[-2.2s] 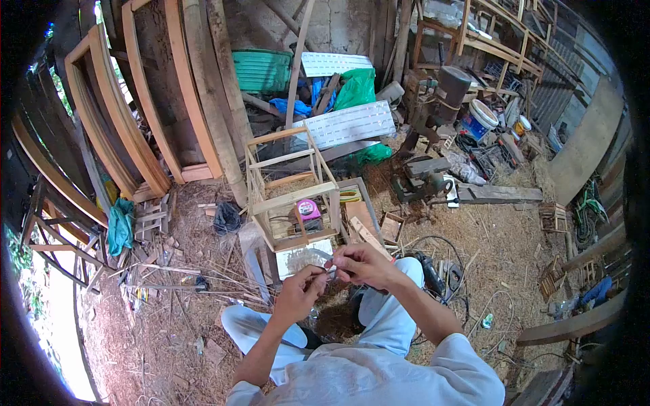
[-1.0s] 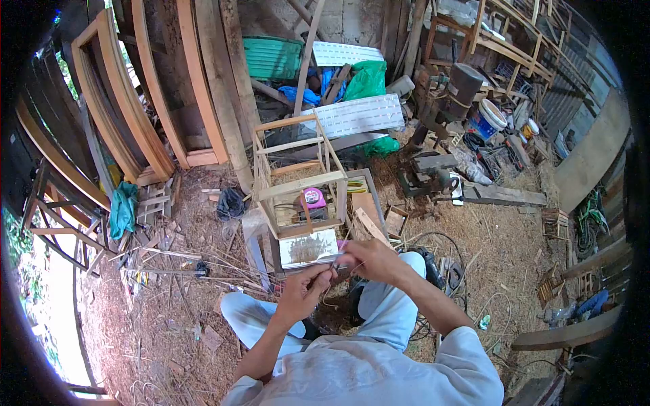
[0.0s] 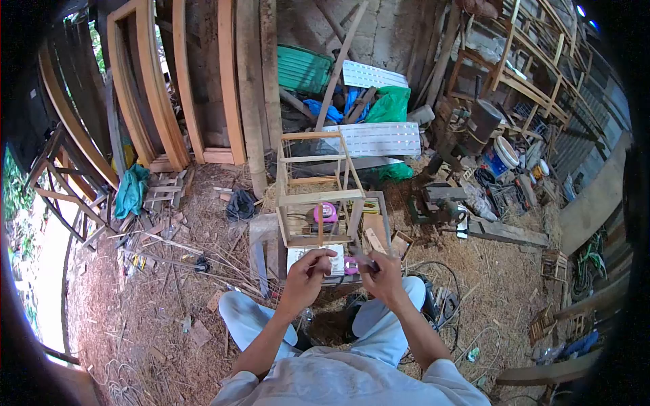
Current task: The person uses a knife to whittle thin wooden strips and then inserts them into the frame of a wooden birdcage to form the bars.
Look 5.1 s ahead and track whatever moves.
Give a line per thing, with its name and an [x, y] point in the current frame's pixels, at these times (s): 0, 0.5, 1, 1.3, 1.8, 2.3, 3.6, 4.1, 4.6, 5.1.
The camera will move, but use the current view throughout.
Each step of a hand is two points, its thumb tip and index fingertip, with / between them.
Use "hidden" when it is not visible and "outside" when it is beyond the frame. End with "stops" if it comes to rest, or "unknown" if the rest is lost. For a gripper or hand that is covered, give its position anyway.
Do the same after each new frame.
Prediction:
knife with black handle: [366, 263] [349, 257] [365, 259] [351, 266] [393, 231] [357, 269] [358, 275] [407, 224] [419, 219] [356, 250]
thin wooden strip: [327, 266] [336, 276] [341, 287] [331, 294] [326, 295] [344, 286] [349, 290] [358, 264] [343, 239] [327, 243]
left hand: [327, 255]/[333, 255] [349, 271]/[350, 270] [353, 276]/[359, 262] [353, 270]/[361, 254] [347, 277]/[352, 260] [358, 277]/[363, 278] [360, 278]/[367, 264] [351, 270]/[356, 264] [295, 248]/[294, 248] [298, 228]/[302, 235]
right hand: [361, 264]/[365, 260] [361, 239]/[365, 240] [367, 257]/[369, 250] [359, 259]/[361, 252] [394, 232]/[398, 234] [372, 250]/[374, 250] [367, 261]/[373, 257] [386, 235]/[384, 237] [394, 222]/[394, 233] [345, 245]/[346, 246]

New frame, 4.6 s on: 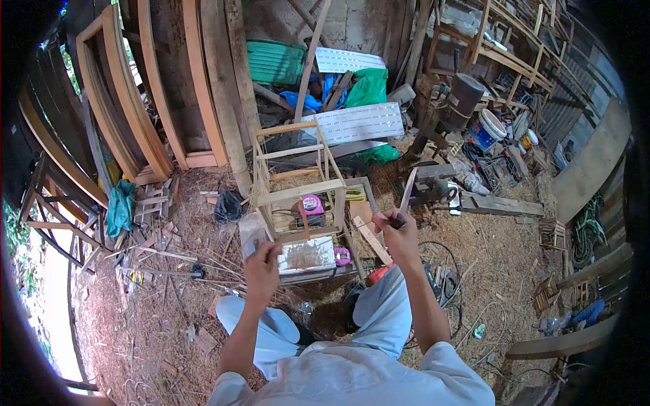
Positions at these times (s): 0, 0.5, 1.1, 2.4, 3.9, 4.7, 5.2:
knife with black handle: [403, 205] [341, 243] [327, 267] [339, 284] [373, 240] [346, 271] [309, 251]
thin wooden strip: [325, 234] [309, 240] [310, 268] [376, 208] [361, 220] [326, 280] [337, 246]
left hand: [278, 249]/[277, 248] [275, 229]/[280, 236] [306, 259]/[302, 257] [347, 283]/[350, 269] [317, 277]/[322, 276] [299, 288]/[311, 281] [298, 268]/[303, 256]
right hand: [376, 211]/[377, 222] [330, 239]/[331, 239] [315, 260]/[312, 266] [351, 270]/[354, 268] [374, 240]/[363, 238] [346, 266]/[336, 273] [313, 250]/[303, 256]

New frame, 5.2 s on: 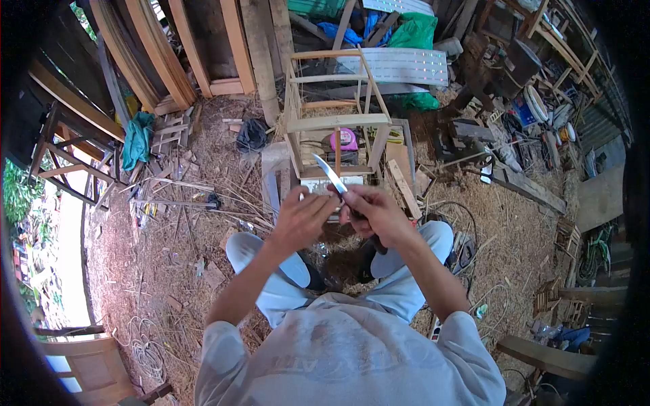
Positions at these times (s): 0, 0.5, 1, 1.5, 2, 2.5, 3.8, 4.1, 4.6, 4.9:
knife with black handle: [343, 192] [347, 196] [377, 188] [343, 204] [380, 197] [422, 180] [372, 208] [348, 233] [416, 197] [371, 213]
thin wooden strip: [376, 190] [350, 201] [349, 207] [344, 214] [352, 212] [366, 198] [367, 216] [354, 242] [393, 217] [389, 212]
left hand: [327, 209]/[334, 196] [308, 216]/[323, 199] [312, 223]/[323, 212] [321, 219]/[332, 206] [293, 226]/[305, 213] [274, 216]/[286, 208] [338, 240]/[338, 232] [340, 248]/[340, 248] [327, 251]/[326, 252] [341, 236]/[347, 234]
right hand: [348, 191]/[336, 196] [349, 195]/[340, 197] [376, 189]/[367, 188] [347, 204]/[334, 202] [382, 198]/[372, 201] [425, 178]/[415, 181] [376, 211]/[364, 208] [355, 233]/[346, 240] [419, 196]/[409, 200] [373, 216]/[363, 226]

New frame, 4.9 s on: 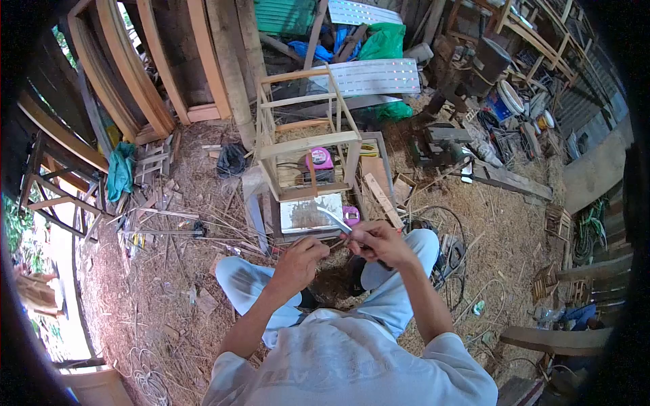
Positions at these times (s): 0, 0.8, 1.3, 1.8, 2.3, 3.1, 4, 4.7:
knife with black handle: [347, 230] [337, 236] [324, 226] [330, 221] [351, 210] [395, 193] [347, 219] [383, 184]
thin wooden strip: [366, 227] [358, 228] [357, 206] [366, 212] [368, 216] [376, 204] [362, 186] [372, 194]
left hand: [322, 255]/[327, 252] [303, 255]/[313, 249] [312, 246]/[318, 239] [308, 250]/[314, 245] [297, 249]/[306, 244] [281, 240]/[292, 234] [301, 219]/[307, 214] [293, 224]/[306, 207]
right hand: [350, 233]/[342, 243] [343, 233]/[334, 241] [326, 230]/[318, 234] [332, 226]/[326, 234] [356, 215]/[345, 222] [400, 189]/[388, 194] [349, 215]/[347, 191] [383, 186]/[366, 191]

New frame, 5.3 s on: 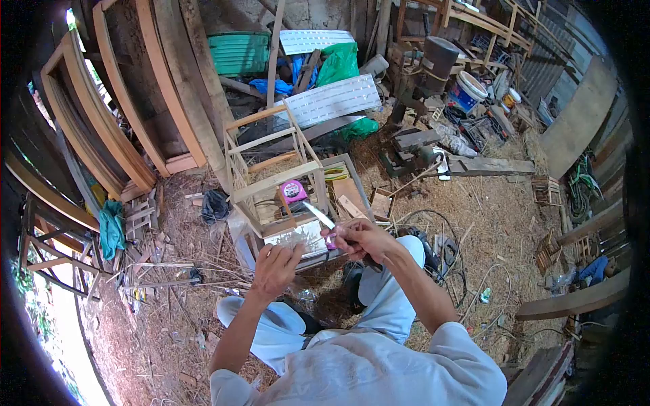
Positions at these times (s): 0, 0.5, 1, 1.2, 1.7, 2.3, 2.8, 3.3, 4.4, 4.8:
knife with black handle: [332, 226] [368, 195] [350, 209] [330, 220] [341, 218] [326, 226] [359, 211] [389, 179] [326, 258] [318, 258]
thin wooden strip: [350, 220] [346, 206] [346, 216] [350, 211] [348, 217] [344, 216] [329, 197] [357, 218] [317, 277] [305, 300]
left hand: [291, 260]/[300, 241] [271, 254]/[280, 243] [285, 252]/[288, 246] [303, 247]/[305, 241] [303, 256]/[306, 248] [311, 250]/[314, 244] [299, 260]/[303, 254] [299, 285]/[303, 281] [316, 273]/[322, 259] [310, 263]/[317, 243]
right hand: [338, 226]/[325, 233] [372, 195]/[357, 196] [354, 209]/[340, 212] [332, 222]/[322, 227] [347, 215]/[335, 222] [329, 228]/[322, 233] [359, 208]/[350, 196] [376, 175]/[368, 179] [331, 259]/[314, 249] [330, 260]/[329, 253]

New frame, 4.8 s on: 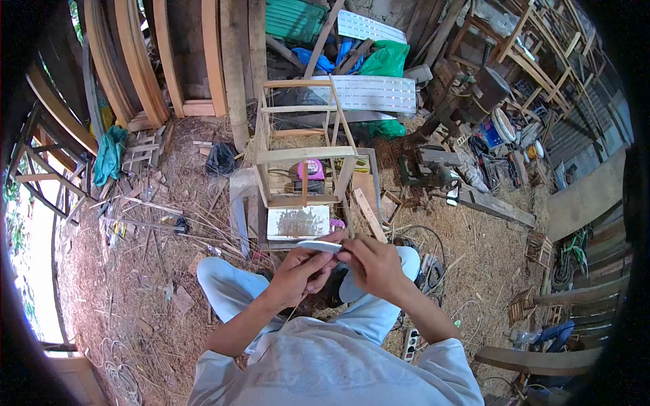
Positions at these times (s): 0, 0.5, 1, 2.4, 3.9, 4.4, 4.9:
knife with black handle: [335, 248] [342, 250] [337, 256] [371, 219] [330, 249] [407, 180] [351, 247]
thin wooden strip: [310, 287] [307, 300] [309, 291] [304, 291] [304, 300] [308, 300] [313, 300]
left hand: [326, 250]/[338, 231] [329, 259]/[341, 238] [330, 261]/[340, 237] [326, 251]/[335, 229] [322, 258]/[335, 234] [325, 275]/[333, 246] [334, 271]/[347, 247]
right hand: [346, 252]/[348, 245] [354, 249]/[356, 244] [339, 259]/[345, 249] [370, 235]/[374, 231] [350, 226]/[355, 229] [402, 192]/[408, 190] [363, 234]/[366, 229]

